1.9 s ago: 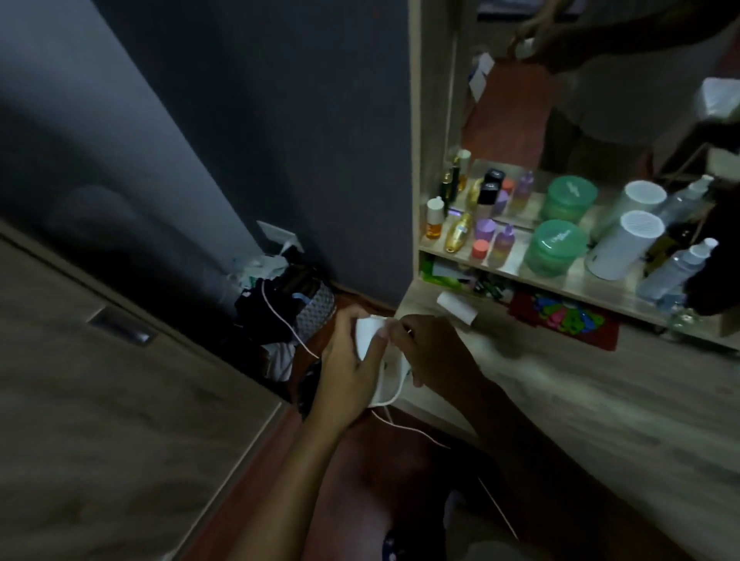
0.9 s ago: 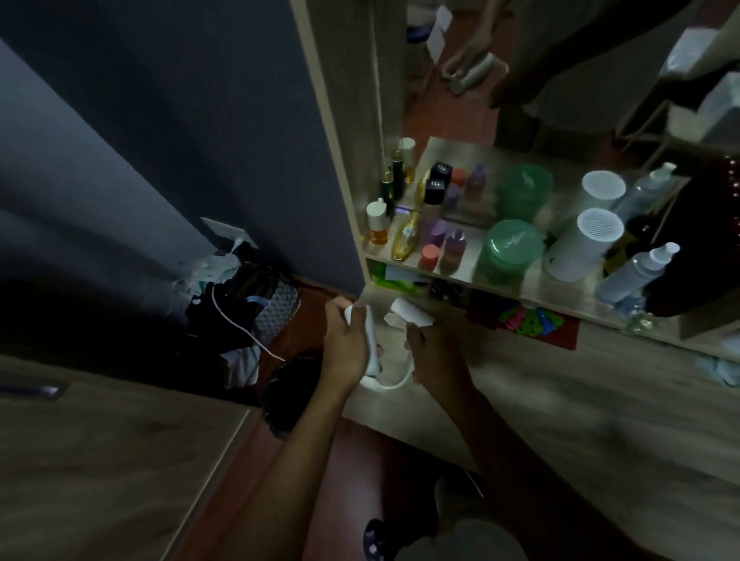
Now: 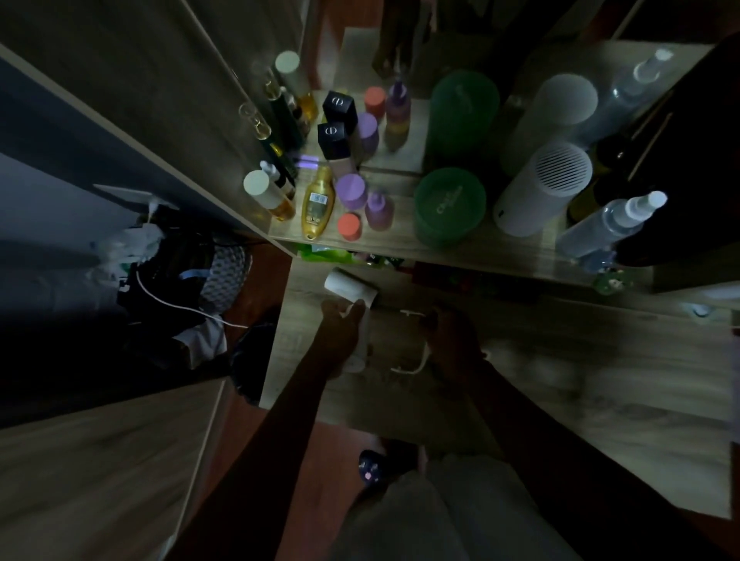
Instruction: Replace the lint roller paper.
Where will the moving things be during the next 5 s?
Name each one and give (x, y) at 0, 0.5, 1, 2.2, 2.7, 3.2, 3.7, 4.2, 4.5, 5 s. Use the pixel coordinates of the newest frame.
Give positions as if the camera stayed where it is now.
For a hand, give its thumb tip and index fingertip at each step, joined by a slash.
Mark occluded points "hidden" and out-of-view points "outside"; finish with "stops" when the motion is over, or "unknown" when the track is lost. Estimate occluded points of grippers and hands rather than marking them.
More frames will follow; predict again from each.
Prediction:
thin used white lint roll: (358, 338) (357, 337) (362, 337) (334, 342) (325, 347) (313, 318) (319, 312) (325, 310) stops
round white end cap: hidden hidden (372, 311) (387, 328) hidden hidden hidden hidden hidden hidden
round white end cap: hidden (351, 365) (351, 360) hidden (323, 377) (327, 348) (345, 335) (351, 335) stops
left hand: (364, 301)/(350, 306) (351, 299)/(348, 303) (365, 316)/(367, 319) (341, 319)/(343, 335) (318, 323)/(334, 337) (300, 305)/(318, 308) (319, 305)/(311, 304) (325, 305)/(316, 307) (333, 303)/(318, 302) (329, 309)/(315, 305)
right hand: (420, 319)/(432, 311) (377, 318)/(375, 310) (392, 323)/(386, 316) (385, 318)/(377, 325) (379, 351)/(373, 345) (355, 348)/(355, 331) (337, 350)/(346, 318) (354, 343)/(354, 319) stops

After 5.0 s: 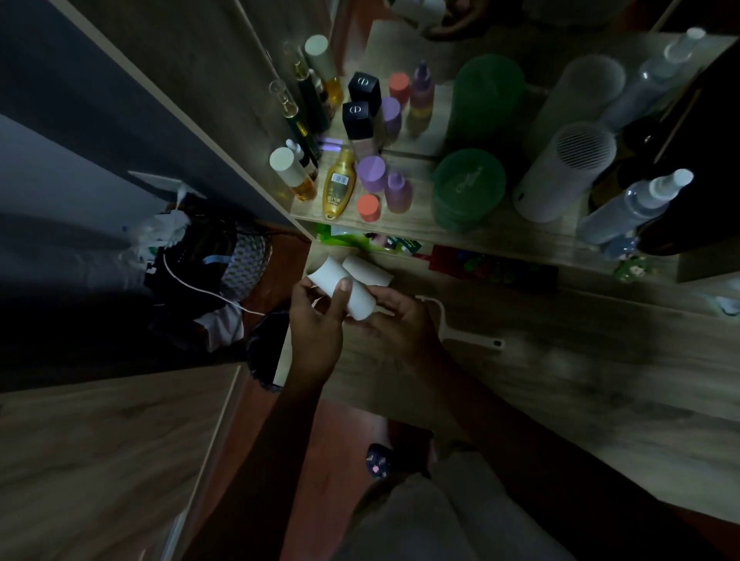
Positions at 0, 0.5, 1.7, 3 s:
thin used white lint roll: (342, 289) (338, 288) (331, 291) (251, 330)
round white end cap: (367, 312) (368, 308) (365, 310) (310, 326)
left hand: (345, 284)/(332, 281) (339, 280)/(325, 282) (330, 282)/(317, 283) (236, 326)/(228, 339)
right hand: (367, 316)/(369, 294) (357, 324)/(365, 289) (365, 324)/(367, 297) (292, 343)/(284, 336)

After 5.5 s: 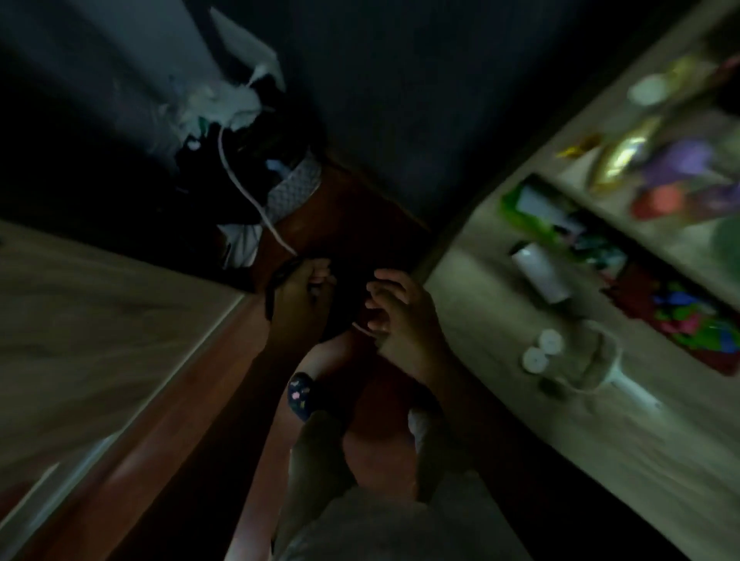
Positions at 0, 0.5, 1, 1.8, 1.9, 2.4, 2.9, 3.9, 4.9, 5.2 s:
thick fresh white lint roll: (541, 273) (545, 282) (505, 304) (666, 356) (664, 356) (680, 382) (582, 389) (525, 355) (551, 321) (564, 322)
round white end cap: (550, 342) (551, 342) (528, 337) (697, 321) (696, 322) (678, 328) (602, 344) (509, 329) (536, 288) (554, 284)
round white end cap: (534, 360) (534, 360) (534, 360) (534, 360) (534, 360) (534, 360) (534, 360) (525, 367) (693, 398) (701, 398)
left hand: (326, 281)/(328, 266) (541, 293)/(547, 270) (521, 325)/(512, 285) (730, 395)/(695, 276) (726, 395)/(693, 279) (739, 397)/outside (627, 386)/(606, 336) (560, 338)/(513, 328) (584, 304)/(530, 290) (601, 306)/(550, 291)
right hand: (377, 290)/(375, 274) (564, 334)/(558, 328) (527, 350)/(526, 335) (697, 339)/(734, 315) (704, 342)/(727, 316) (714, 335)/(700, 319) (631, 326)/(624, 341) (523, 360)/(522, 342) (681, 389)/(702, 373) (691, 385)/(711, 383)

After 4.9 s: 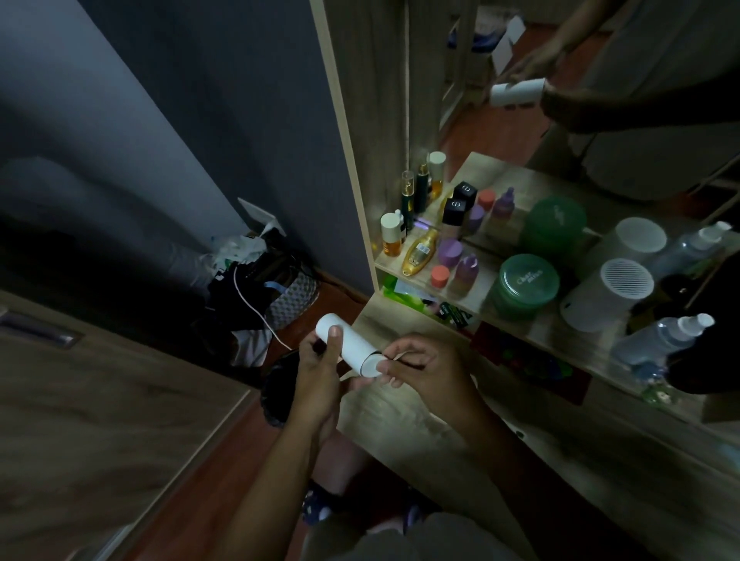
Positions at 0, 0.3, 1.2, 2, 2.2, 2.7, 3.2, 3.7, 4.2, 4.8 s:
thick fresh white lint roll: (349, 345) (352, 343) (354, 332) (357, 330) (357, 327) (384, 340) (399, 357) (309, 346) (136, 360) (47, 382)
white lint roller handle: (460, 409) (460, 409) (460, 409) (460, 409) (460, 409) (460, 409) (474, 403) (391, 379) (112, 427) outside
round white end cap: (326, 323) (330, 319) (335, 305) (339, 306) (338, 301) (370, 313) (388, 329) (289, 316) (86, 319) outside
round white end cap: (373, 365) (374, 364) (374, 357) (376, 353) (377, 355) (399, 370) (413, 388) (326, 379) (159, 410) (65, 458)
left hand: (335, 326)/(334, 327) (340, 325)/(339, 325) (344, 313)/(348, 314) (347, 314)/(353, 313) (348, 311)/(348, 304) (386, 327)/(372, 316) (402, 344)/(389, 329) (304, 331)/(293, 318) (102, 343)/(115, 317) outside/(17, 323)
right hand: (378, 365)/(384, 354) (378, 360)/(389, 359) (380, 354)/(391, 351) (381, 346)/(397, 345) (384, 349)/(399, 348) (445, 372)/(448, 379) (464, 400)/(474, 415) (388, 366)/(405, 379) (194, 307)/(239, 336) (108, 303)/(169, 331)

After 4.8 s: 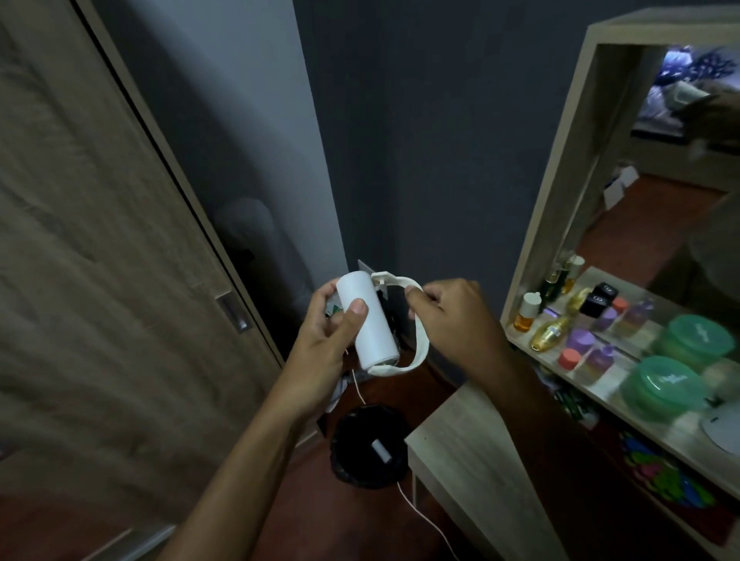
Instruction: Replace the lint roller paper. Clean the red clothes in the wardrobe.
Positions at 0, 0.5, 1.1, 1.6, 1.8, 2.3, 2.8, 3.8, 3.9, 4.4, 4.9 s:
thick fresh white lint roll: (368, 320) (388, 307) (388, 286) (379, 280) (372, 276) (373, 265) (283, 288) (206, 256) (200, 256) (159, 258) (89, 256)
white lint roller handle: (421, 324) (435, 296) (428, 263) (414, 258) (411, 257) (405, 266) (281, 288) (172, 246) (169, 246) (147, 250) (71, 255)
round white end cap: (353, 276) (373, 260) (385, 237) (379, 233) (374, 230) (385, 232) hidden hidden hidden hidden hidden
round white end cap: (383, 364) (403, 351) (395, 332) (379, 326) (370, 321) hidden hidden hidden hidden hidden hidden
wooden sliding wardrobe door: (104, 301) (104, 301) (104, 301) (104, 301) (104, 301) (104, 301) (104, 301) (41, 215) (34, 219) outside outside
left hand: (362, 304)/(357, 283) (382, 290)/(377, 267) (391, 283)/(379, 233) (385, 274)/(366, 217) (382, 265)/(363, 222) (385, 268)/(371, 244) (244, 306)/(245, 315) (224, 304)/(221, 313) (218, 305)/(213, 314) (146, 329)/(137, 346) (40, 275)/outside
right hand: (408, 285)/(420, 317) (416, 262)/(423, 297) (423, 228)/(418, 267) (409, 230)/(408, 265) (404, 237)/(405, 269) (395, 265)/(410, 299) (300, 288)/(309, 318) (212, 268)/(217, 285) (206, 269)/(212, 285) (170, 270)/(178, 283) (101, 279)/(108, 286)

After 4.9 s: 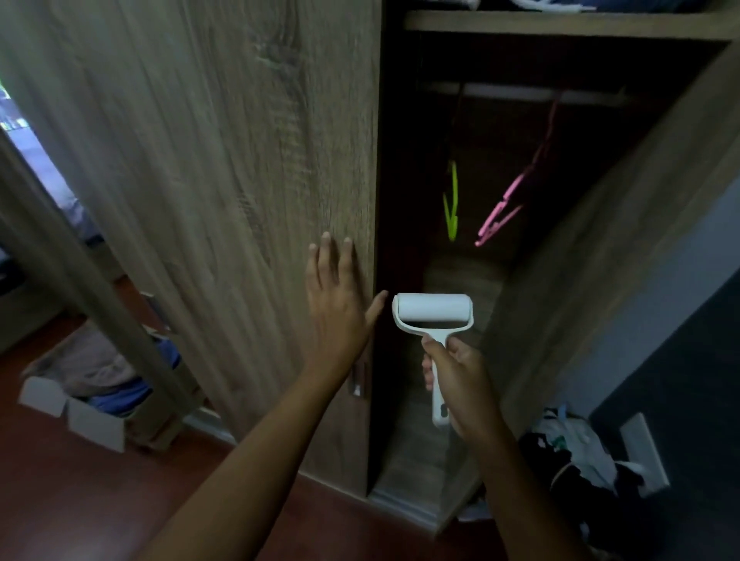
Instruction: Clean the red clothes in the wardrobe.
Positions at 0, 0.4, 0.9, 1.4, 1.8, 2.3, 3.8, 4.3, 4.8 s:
thick fresh white lint roll: (434, 308) (398, 283) (338, 269) (313, 261) (327, 255) (352, 237) (344, 207) (348, 227) (336, 272)
white lint roller handle: (437, 335) (398, 307) (340, 292) (317, 283) (332, 277) (359, 257) (361, 225) (367, 242) (356, 280)
wooden sliding wardrobe door: (237, 208) (208, 182) (147, 181) (105, 180) (97, 175) (110, 173) (127, 182) stops
long red garment: hidden (337, 232) (337, 232) (337, 232) (337, 232) (337, 232) (329, 260) (325, 267) (328, 271)
left hand: (381, 290)/(342, 242) (355, 279)/(320, 233) (292, 262)/(252, 219) (249, 251)/(205, 209) (228, 245)/(181, 205) (233, 238)/(196, 211) (280, 263)/(291, 248) (278, 262)/(287, 257) (275, 264)/(286, 258)
right hand: (425, 338)/(426, 355) (390, 311)/(386, 321) (332, 295)/(328, 307) (308, 288)/(307, 298) (323, 281)/(323, 293) (355, 259)/(347, 271) (364, 230)/(360, 238) (367, 246)/(365, 253) (359, 279)/(357, 292)

